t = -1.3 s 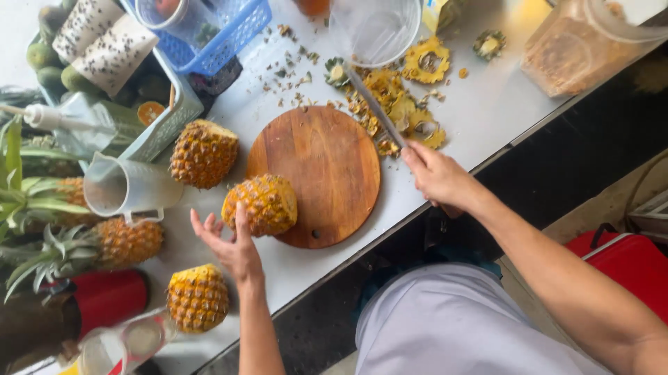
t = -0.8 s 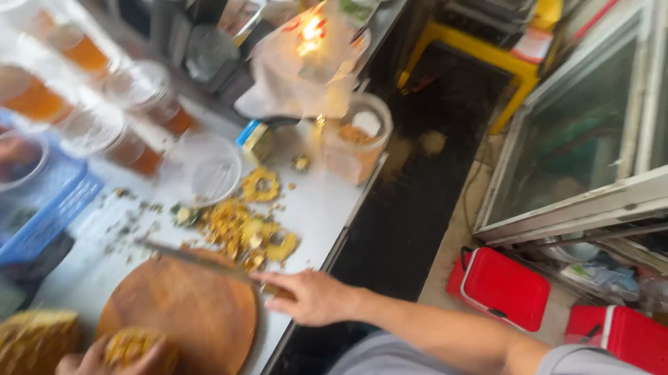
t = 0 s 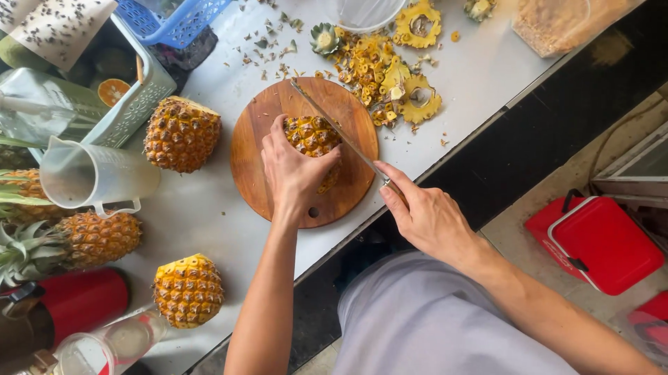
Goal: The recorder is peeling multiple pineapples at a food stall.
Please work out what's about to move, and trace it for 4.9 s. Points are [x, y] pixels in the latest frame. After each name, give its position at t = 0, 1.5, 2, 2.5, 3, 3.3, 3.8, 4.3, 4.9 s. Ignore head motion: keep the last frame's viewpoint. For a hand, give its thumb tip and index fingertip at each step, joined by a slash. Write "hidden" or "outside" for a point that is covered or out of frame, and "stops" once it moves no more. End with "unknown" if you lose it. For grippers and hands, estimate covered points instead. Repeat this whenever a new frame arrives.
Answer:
trimmed pineapple: [312, 149] [285, 163] [269, 165] [280, 151] [291, 148] [292, 155] [289, 158] [285, 163] [257, 160]
knife with wooden handle: [351, 144] [324, 147] [341, 183] [333, 149] [321, 125] [335, 145] [332, 144] [346, 170] [350, 148]
left hand: [336, 151]/[281, 115] [304, 158]/[264, 126] [264, 160]/[241, 130] [304, 149]/[252, 119] [318, 147]/[267, 117] [314, 148]/[265, 121] [304, 153]/[261, 122] [287, 153]/[256, 125] [265, 148]/[234, 130]
right hand: [385, 192]/[381, 163] [353, 183]/[347, 164] [361, 204]/[356, 195] [366, 188]/[361, 163] [358, 172]/[354, 149] [367, 187]/[362, 162] [363, 182]/[355, 162] [369, 199]/[362, 181] [379, 184]/[374, 162]

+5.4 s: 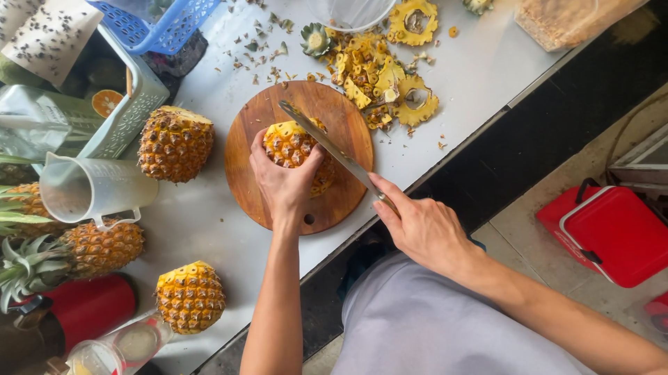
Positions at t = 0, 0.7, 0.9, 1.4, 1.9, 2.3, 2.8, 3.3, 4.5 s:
trimmed pineapple: [296, 153] [291, 159] [291, 160] [274, 164] [291, 158] [293, 157] [289, 156] [287, 162] [299, 158]
knife with wooden handle: [342, 158] [344, 161] [323, 138] [353, 173] [325, 152] [339, 160] [310, 128] [349, 173] [329, 151]
left hand: [320, 150]/[268, 130] [309, 152]/[264, 131] [304, 153]/[264, 131] [265, 155]/[239, 132] [312, 161]/[257, 130] [318, 162]/[264, 131] [318, 163]/[264, 130] [300, 162]/[260, 132] [316, 160]/[270, 127]
right hand: [376, 202]/[372, 168] [374, 198]/[369, 165] [357, 182]/[353, 155] [382, 197]/[379, 187] [360, 195]/[357, 166] [374, 201]/[369, 171] [350, 177]/[348, 152] [375, 206]/[367, 182] [365, 199]/[362, 165]

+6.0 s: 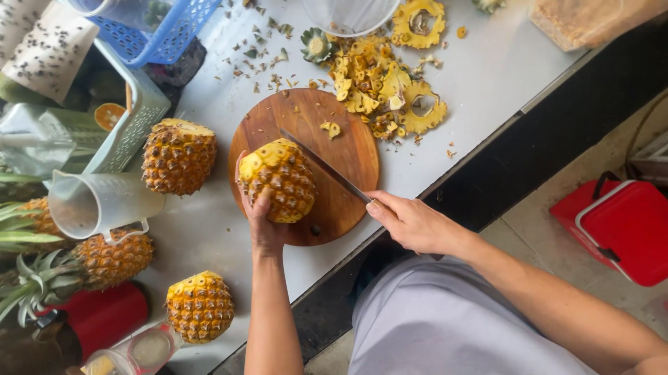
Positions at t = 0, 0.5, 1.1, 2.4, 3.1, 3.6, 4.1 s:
trimmed pineapple: [278, 180] [229, 177] [249, 146] [249, 120] [282, 94] [284, 88] [256, 111]
knife with wooden handle: [342, 181] [308, 152] [338, 70] [450, 79] [314, 71] [316, 59] [294, 80]
left hand: [264, 198]/[250, 161] [236, 184]/[191, 152] [288, 166]/[257, 100] [337, 78]/[333, 7] [300, 132]/[252, 62] [304, 130]/[256, 56] [270, 162]/[222, 89]
right hand: [370, 204]/[366, 193] [342, 155]/[334, 147] [364, 112]/[365, 80] [485, 133]/[520, 48] [341, 117]/[348, 56] [342, 111]/[355, 47] [323, 138]/[325, 74]

